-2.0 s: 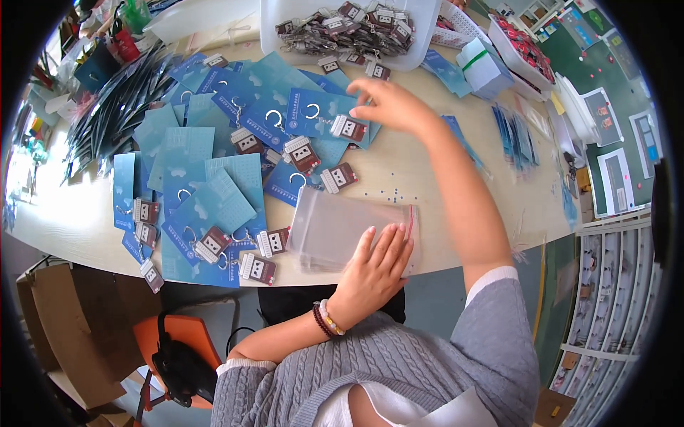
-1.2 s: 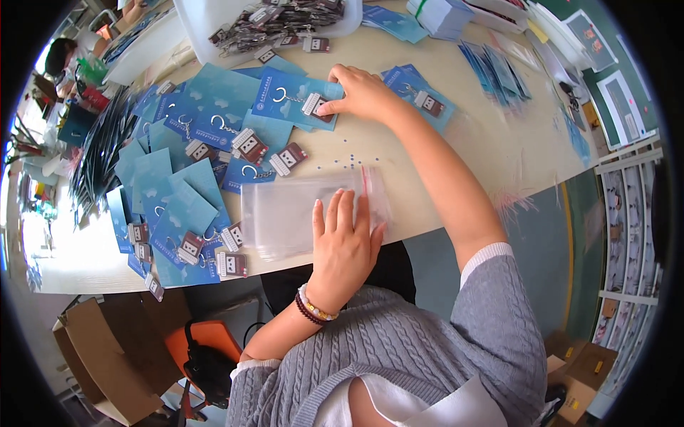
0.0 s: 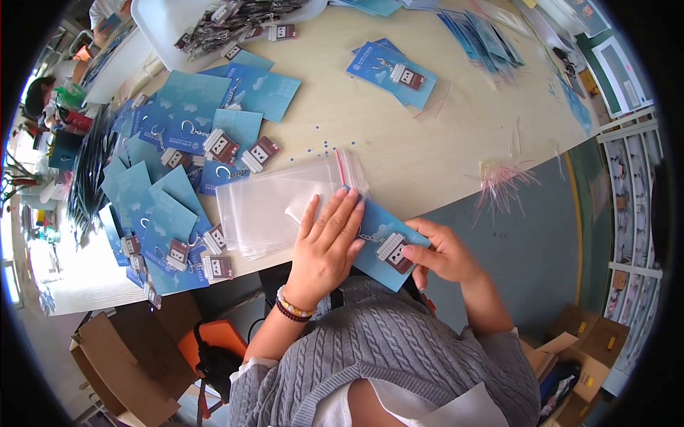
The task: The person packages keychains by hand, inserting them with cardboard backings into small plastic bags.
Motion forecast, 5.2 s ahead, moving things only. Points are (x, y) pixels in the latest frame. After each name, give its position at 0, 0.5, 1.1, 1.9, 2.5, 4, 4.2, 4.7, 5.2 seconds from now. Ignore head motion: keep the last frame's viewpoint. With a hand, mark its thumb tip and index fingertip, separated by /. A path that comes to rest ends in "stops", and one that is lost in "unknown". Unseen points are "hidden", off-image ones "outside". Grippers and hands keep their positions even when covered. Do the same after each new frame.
blue backing card with keychain: (376, 241) (377, 223) (351, 177) (392, 81) stops
blue backing card with keychain: (185, 113) (185, 113) (185, 113) (185, 113) (188, 109) (408, 147) (413, 173) (406, 206) (383, 220)
clear plastic bag: (294, 208) (296, 198) (351, 177) (396, 83) stops
left hand: (361, 240)/(360, 203) (376, 245)/(384, 205) (437, 235)/(459, 194) (372, 240)/(366, 195) (372, 237)/(361, 198) (358, 231)/(336, 182) (350, 231)/(338, 186) (328, 219)/(333, 198) (316, 210)/(321, 187)
right hand: (409, 244)/(393, 230) (415, 219)/(398, 209) (407, 186)/(389, 152) (337, 61)/(345, 48) (233, 120)/(222, 89) (443, 145)/(425, 142) (457, 167)/(438, 159) (447, 224)/(433, 211) (423, 238)/(413, 216)

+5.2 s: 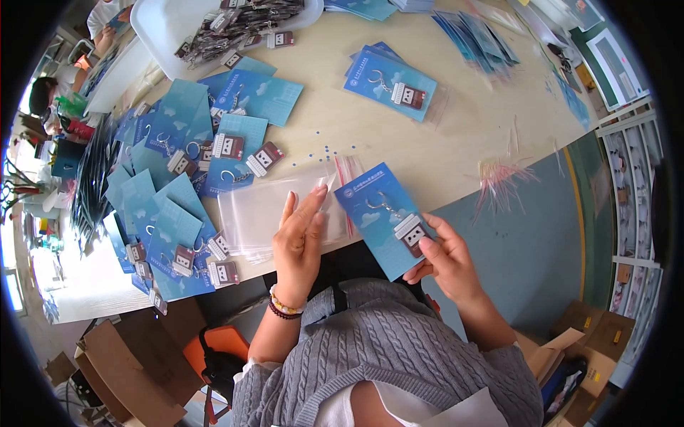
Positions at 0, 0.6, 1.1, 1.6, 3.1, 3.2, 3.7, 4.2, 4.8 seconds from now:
blue backing card with keychain: (385, 221) (372, 236) (382, 221) (389, 203) (400, 53) stops
blue backing card with keychain: (180, 116) (180, 116) (180, 116) (180, 116) (180, 116) (180, 116) (181, 114) (189, 119) outside
clear plastic bag: (286, 208) (287, 210) (305, 203) (309, 184) (404, 56) stops
left hand: (319, 214)/(323, 191) (349, 233)/(344, 196) (374, 238)/(391, 197) (377, 220)/(383, 174) (363, 237)/(348, 194) (365, 239)/(350, 197) (364, 238)/(347, 195) (363, 241)/(348, 200) (307, 256)/(287, 213)
right hand: (425, 238)/(414, 217) (410, 235)/(392, 216) (421, 210)/(400, 195) (428, 191)/(407, 174) (248, 150)/(236, 127) (244, 153)/(228, 132) (214, 98)/(219, 93) (190, 91)/(193, 84) outside

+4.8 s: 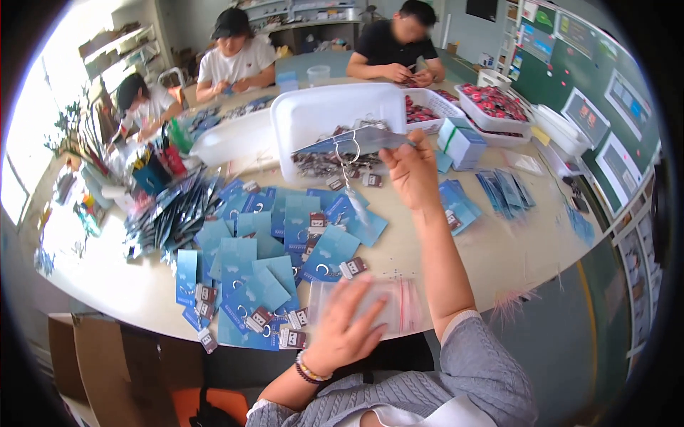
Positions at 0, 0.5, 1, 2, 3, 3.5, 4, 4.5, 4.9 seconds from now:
blue backing card with keychain: (353, 140) (389, 180) (374, 199) (376, 261) (418, 330) (427, 324) (416, 333) (411, 271) (433, 208)
clear plastic bag: (361, 305) (361, 305) (361, 305) (361, 305) (360, 303) (361, 302) (365, 299) (411, 271) (435, 211)
left hand: (382, 326)/(383, 294) (413, 168)/(410, 167) (402, 193)/(398, 196) (365, 249)/(369, 231) (388, 333)/(394, 314) (398, 325)/(394, 301) (402, 333)/(405, 308) (456, 318)/(466, 286) (406, 334)/(410, 297)
right hand: (403, 147)/(410, 143) (417, 220)/(406, 219) (389, 247)/(390, 223) (407, 279)/(395, 268) (442, 340)/(431, 337) (448, 341)/(436, 336) (438, 340)/(425, 330) (446, 296)/(444, 287) (485, 224)/(488, 221)

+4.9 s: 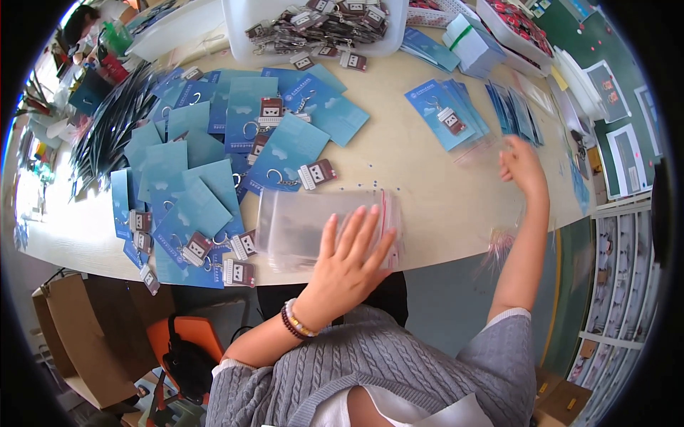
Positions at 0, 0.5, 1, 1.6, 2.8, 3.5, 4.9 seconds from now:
blue backing card with keychain: (327, 108) (336, 89) (398, 83) (385, 119) (444, 229) (390, 282) (426, 115)
clear plastic bag: (325, 226) (325, 226) (325, 226) (325, 226) (336, 229) (333, 229) (429, 120)
left hand: (384, 274)/(395, 228) (375, 271)/(377, 235) (380, 171)/(347, 106) (380, 174)/(398, 181) (361, 258)/(368, 242) (369, 268)/(375, 235) (376, 280)/(390, 242)
right hand: (497, 151)/(498, 148) (350, 96)/(360, 80) (429, 129)/(425, 107) (421, 156)/(398, 152) (463, 248)/(453, 226) (413, 294)/(395, 276) (478, 146)/(476, 121)

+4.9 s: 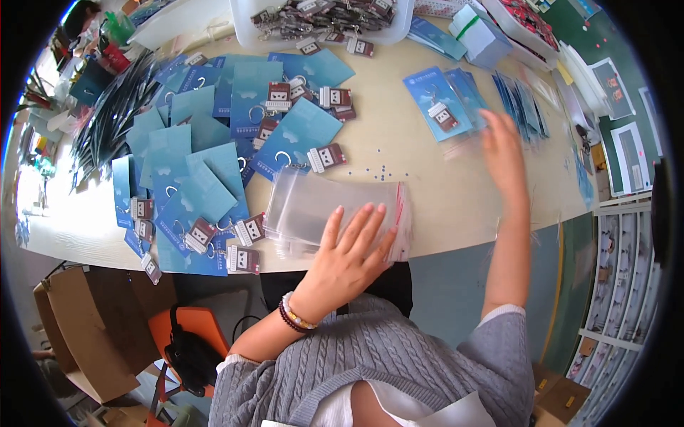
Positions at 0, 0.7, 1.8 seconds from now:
blue backing card with keychain: (296, 140) (297, 139) (447, 232)
left hand: (383, 268)/(397, 229) (388, 278)/(388, 233) (364, 238)/(367, 224)
right hand: (484, 134)/(483, 110) (320, 130)/(305, 87) (472, 255)/(458, 244)

